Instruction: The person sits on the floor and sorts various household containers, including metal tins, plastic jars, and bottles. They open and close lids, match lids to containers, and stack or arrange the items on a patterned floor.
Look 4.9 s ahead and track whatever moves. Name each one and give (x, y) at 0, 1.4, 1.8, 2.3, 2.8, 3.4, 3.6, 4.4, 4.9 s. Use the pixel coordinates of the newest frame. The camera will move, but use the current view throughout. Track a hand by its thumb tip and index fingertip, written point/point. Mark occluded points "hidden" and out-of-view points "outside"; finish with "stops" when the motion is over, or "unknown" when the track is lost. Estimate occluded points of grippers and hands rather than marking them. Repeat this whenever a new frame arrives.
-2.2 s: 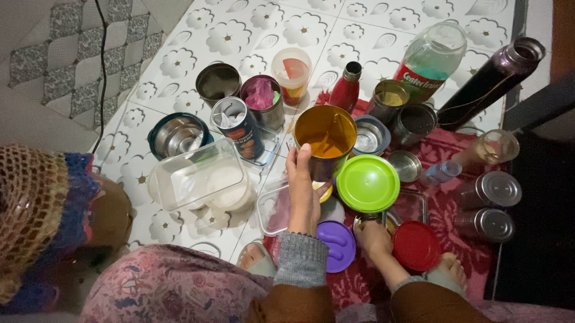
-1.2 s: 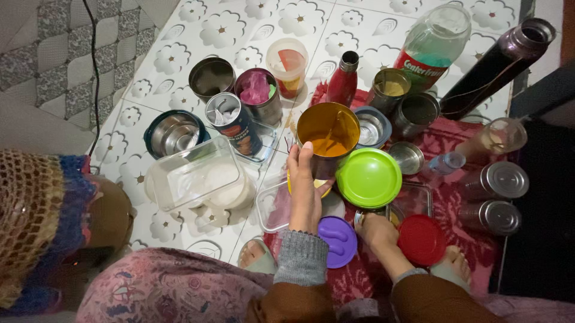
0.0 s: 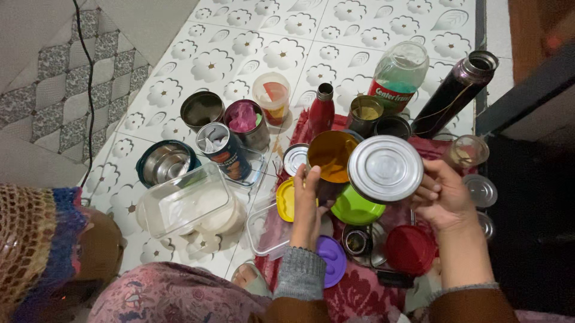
large steel canister with yellow-orange powder: (332, 165) (333, 175) (330, 176) (362, 179) (362, 184) (366, 187) (361, 185) (357, 181) (369, 183)
large round steel lid: (385, 169) (373, 167) (371, 161) (418, 171) (421, 176) (422, 180) (408, 174) (390, 165) (409, 174)
left hand: (314, 169)/(305, 163) (296, 166)/(310, 156) (292, 168)/(313, 145) (321, 172)/(337, 153) (326, 172)/(336, 152) (329, 176)/(340, 156) (327, 173)/(357, 161) (325, 171)/(365, 164) (336, 173)/(375, 171)
right hand: (427, 160)/(436, 176) (352, 207)/(385, 124) (375, 216)/(356, 107) (411, 227)/(395, 117) (414, 232)/(403, 124) (408, 233)/(407, 129) (396, 225)/(404, 127) (385, 223)/(392, 132) (398, 219)/(398, 124)

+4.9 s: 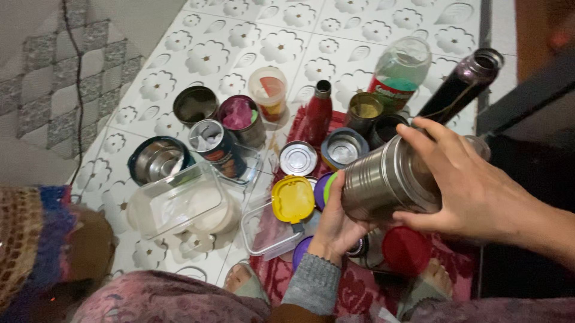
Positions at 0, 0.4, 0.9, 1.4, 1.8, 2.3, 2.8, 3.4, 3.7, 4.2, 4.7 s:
large steel canister with yellow-orange powder: (371, 183) (432, 157) (459, 141) (454, 134) (449, 131) (465, 132) (465, 144) (457, 157) (453, 158) hidden hidden
large round steel lid: (414, 176) (478, 148) (462, 142) (456, 131) (447, 124) (468, 132) (467, 146) (464, 164) (461, 164) hidden hidden
clear plastic jar with beige powder: (476, 149) (476, 149) (476, 149) (476, 149) (476, 149) (499, 157) (515, 149) (512, 154) (521, 150) (451, 152) (286, 175)
left hand: (337, 172)/(377, 170) (371, 186)/(388, 174) (478, 154)/(439, 113) (454, 172)/(434, 108) (460, 160)/(421, 104) (466, 164)/(441, 109) (459, 170)/(453, 122) (457, 187)/(455, 133) (455, 183)/(445, 133) (452, 184)/(443, 121) (310, 188)/(266, 157)
right hand: (401, 221)/(404, 124) (454, 190)/(489, 104) (454, 190)/(474, 111) (445, 163)/(474, 95) (472, 140)/(486, 119) (475, 168)/(503, 144) (493, 161)/(533, 134) (499, 168)/(536, 136) (510, 167)/(549, 134) (431, 182)/(451, 129) (329, 126)/(332, 106)

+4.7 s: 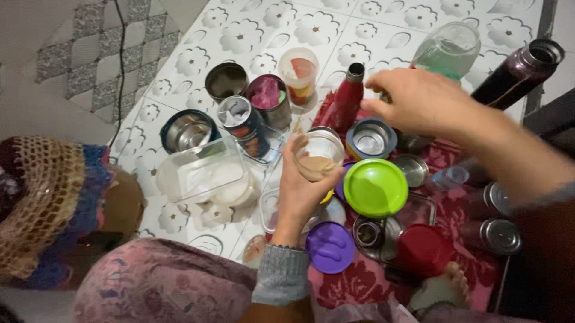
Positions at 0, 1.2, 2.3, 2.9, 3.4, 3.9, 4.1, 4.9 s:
clear plastic jar with beige powder: (317, 156) (320, 146) (305, 144) (335, 156) (351, 162) (353, 171) (358, 183) (356, 192)
dark red round lid: (423, 249) (419, 219) (415, 250) stops
lime green round lid: (376, 188) (376, 188) (432, 204) (451, 261) stops
small bright red lid: hidden hidden hidden hidden (393, 189) (390, 176) (388, 191) (378, 197)
left hand: (340, 172)/(299, 136) (342, 158)/(300, 133) (327, 152)/(285, 134) (357, 166)/(319, 141) (371, 175)/(335, 146) (373, 183)/(336, 155) (376, 197)/(343, 167) (375, 213)/(347, 178)
right hand: (369, 109)/(375, 88) (438, 215)/(449, 213) (452, 196)/(453, 177) (384, 193)/(388, 185) (386, 200)/(392, 190) (404, 179)/(403, 180) (403, 187)/(402, 184) (398, 190)/(395, 178)

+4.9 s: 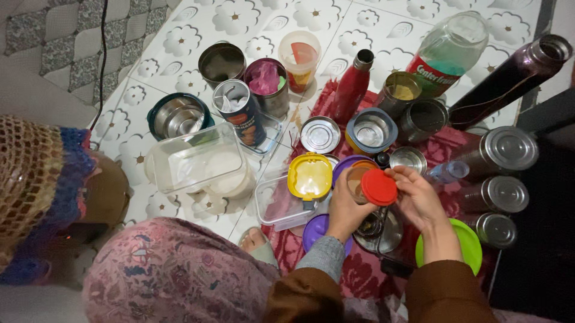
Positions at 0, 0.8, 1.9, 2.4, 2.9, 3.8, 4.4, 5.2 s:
clear plastic jar with beige powder: (360, 183) (368, 195) (408, 157) (427, 170) (438, 176) (433, 178) (431, 175) (447, 181)
small bright red lid: (379, 188) (376, 186) (433, 139) (446, 149) (450, 144) (443, 145) (442, 146) (480, 166)
left hand: (379, 203)/(350, 169) (385, 210)/(361, 173) (438, 184)/(391, 122) (457, 202)/(398, 123) (475, 209)/(413, 128) (470, 199)/(413, 129) (470, 195)/(395, 114) (479, 229)/(415, 120)
right hand: (399, 181)/(395, 168) (378, 190)/(380, 170) (433, 177)/(420, 104) (448, 196)/(443, 126) (450, 237)/(474, 134) (443, 219)/(463, 137) (446, 213)/(454, 144) (465, 208)/(465, 124)

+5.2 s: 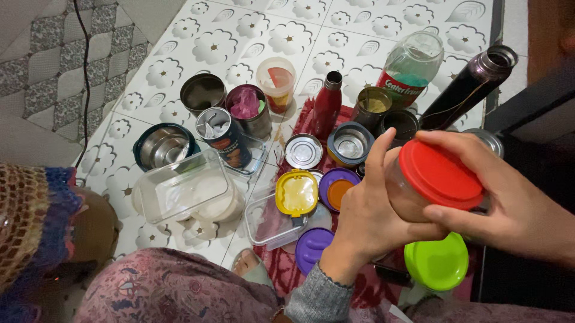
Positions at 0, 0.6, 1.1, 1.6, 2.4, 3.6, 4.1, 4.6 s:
clear plastic jar with beige powder: (413, 190) (413, 194) (410, 191) (411, 190) (413, 197) (394, 194) (390, 196) (392, 198)
small bright red lid: (440, 174) (427, 169) (429, 164) (441, 171) (436, 183) (399, 171) (395, 174) (395, 180)
left hand: (446, 231)/(381, 137) (444, 220)/(379, 141) (442, 217)/(388, 144) (444, 223)/(392, 148) (444, 223)/(400, 155) (365, 163)/(383, 157) (362, 163)/(381, 160) (364, 163)/(393, 164)
right hand: (432, 213)/(424, 138) (434, 202)/(408, 155) (437, 189)/(423, 149) (455, 209)/(445, 117) (438, 173)/(405, 174) (416, 175)/(395, 166) (407, 192)/(398, 162) (399, 209)/(406, 160)

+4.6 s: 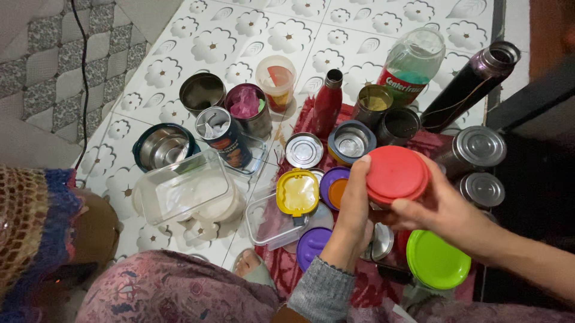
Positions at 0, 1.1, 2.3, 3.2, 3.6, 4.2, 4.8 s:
clear plastic jar with beige powder: (392, 193) (489, 183) (502, 179) stops
small bright red lid: (395, 174) (515, 175) (529, 173) stops
steel canister with dark contents: (398, 127) (398, 127) (398, 127) (398, 132) (395, 129) (312, 167) (271, 168)
left hand: (363, 158)/(392, 158) (505, 261)/(505, 247) (431, 203)/(431, 194) (351, 183)/(357, 181) (335, 180)/(340, 179) (279, 170)/(305, 157) (251, 177)/(280, 160)
right hand: (399, 204)/(405, 154) (507, 199)/(531, 150) (439, 195)/(439, 186) (395, 152)/(399, 148) (402, 148)/(404, 145) (392, 154)/(387, 142) (324, 216)/(330, 217)

